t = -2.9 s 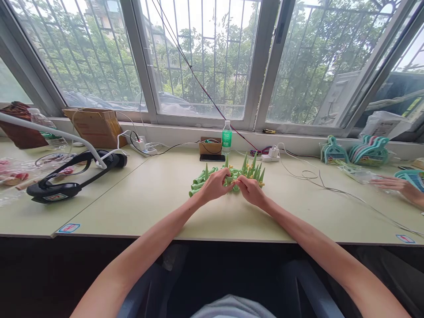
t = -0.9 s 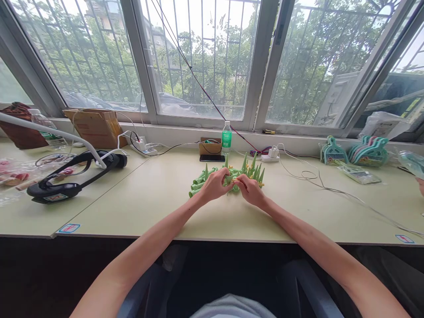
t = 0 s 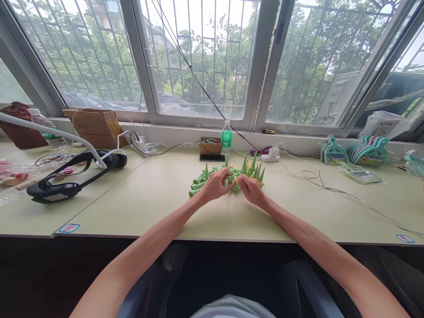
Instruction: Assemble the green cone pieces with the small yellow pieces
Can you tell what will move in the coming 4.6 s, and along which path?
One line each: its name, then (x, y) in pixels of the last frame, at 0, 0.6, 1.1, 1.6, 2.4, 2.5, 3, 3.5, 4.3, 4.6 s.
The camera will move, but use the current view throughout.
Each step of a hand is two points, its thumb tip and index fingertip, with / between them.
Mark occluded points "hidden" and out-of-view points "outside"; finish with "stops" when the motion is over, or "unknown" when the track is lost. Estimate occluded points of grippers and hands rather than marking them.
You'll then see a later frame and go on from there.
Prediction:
left hand: (235, 183)/(229, 179) (234, 183)/(228, 179) (235, 184)/(229, 180) (234, 184)/(229, 180) (235, 184)/(229, 180) (235, 184)/(231, 178) (237, 184)/(238, 175) (233, 182)/(237, 181) (239, 190)/(239, 184) (239, 186)/(237, 187)
right hand: (240, 180)/(242, 188) (237, 182)/(239, 187) (238, 182)/(242, 188) (238, 182)/(243, 189) (238, 181)/(245, 189) (239, 181)/(245, 189) (241, 179)/(247, 190) (241, 179)/(248, 190) (244, 175)/(251, 188) (242, 176)/(251, 189)

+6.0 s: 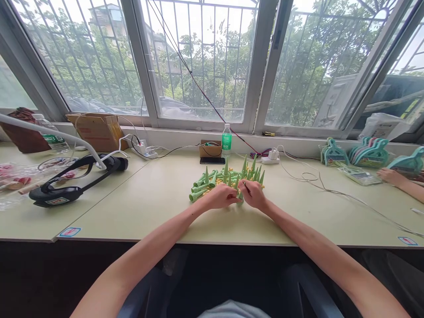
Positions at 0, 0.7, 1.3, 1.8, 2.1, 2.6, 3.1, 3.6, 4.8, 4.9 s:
green plastic cone: (240, 196) (241, 189) (242, 190) (243, 189) (241, 189) (238, 188) (250, 169) (244, 167) (240, 169) (240, 169)
left hand: (241, 202)/(228, 203) (236, 195)/(231, 194) (237, 192)/(239, 177) (236, 191)/(239, 178) (240, 195)/(240, 185) (240, 193)/(237, 190) (231, 181)/(230, 179) (222, 175)/(222, 172) (221, 177)/(222, 172) (221, 180)/(222, 171)
right hand: (241, 184)/(244, 193) (244, 179)/(250, 189) (244, 178)/(251, 189) (247, 176)/(249, 186) (249, 177)/(247, 184) (242, 183)/(244, 186) (248, 172)/(247, 173) (241, 171)/(242, 174) (238, 173)/(239, 174) (238, 174)/(238, 173)

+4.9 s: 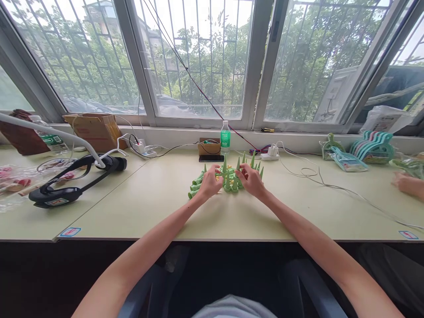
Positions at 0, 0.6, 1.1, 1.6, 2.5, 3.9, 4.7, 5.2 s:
green plastic cone: (225, 166) (226, 168) (228, 168) (230, 169) (230, 169) (233, 168) stops
left hand: (220, 178)/(221, 168) (225, 183)/(222, 170) (228, 186)/(225, 171) (232, 189)/(229, 173) (231, 195)/(229, 172) (227, 178)/(226, 176) (229, 180)/(229, 176) unknown
right hand: (237, 171)/(237, 170) (236, 176)/(238, 168) (238, 176)/(239, 168) (239, 176)/(240, 167) (246, 169)/(244, 170) (245, 169)/(245, 176) stops

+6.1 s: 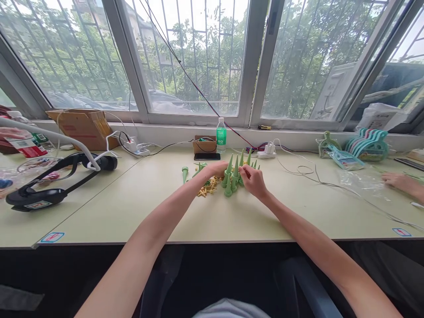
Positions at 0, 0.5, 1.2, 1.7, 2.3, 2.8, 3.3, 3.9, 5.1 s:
bunch of green cones: hidden hidden (223, 151) (209, 147) (204, 164) (234, 194) (233, 201) (225, 204) (225, 204)
left hand: (226, 177)/(228, 176) (226, 171)/(229, 169) (227, 155)/(224, 154) (219, 149)/(213, 149) (214, 166)/(208, 168) (218, 203)/(230, 200) (241, 211)/(233, 199) (237, 204)/(226, 191) (232, 185)/(234, 177)
right hand: (240, 169)/(242, 177) (240, 168)/(242, 177) (240, 169)/(242, 177) (244, 166)/(244, 172) (221, 199)/(228, 202) (241, 201)/(248, 205) (245, 184)/(251, 194) (238, 189)/(243, 193) (235, 182)/(234, 176)

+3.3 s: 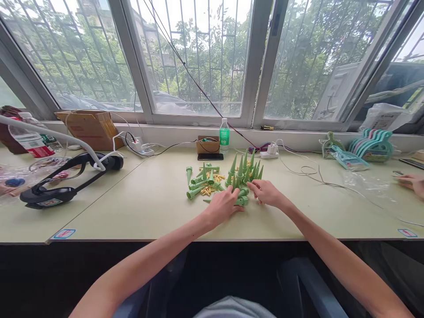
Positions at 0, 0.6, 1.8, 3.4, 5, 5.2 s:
green plastic cone: (240, 169) (240, 169) (239, 169) (229, 151) stops
green plastic cone: (233, 168) (233, 168) (232, 170) (224, 153) (222, 157) (222, 157)
left hand: (244, 210)/(237, 199) (241, 203)/(230, 190) (235, 185)/(237, 176) (230, 166)/(228, 158) (226, 167)/(224, 161) (227, 167)/(224, 161)
right hand: (248, 183)/(254, 193) (241, 188)/(247, 192) (238, 182)/(237, 176) (231, 162)/(228, 156) stops

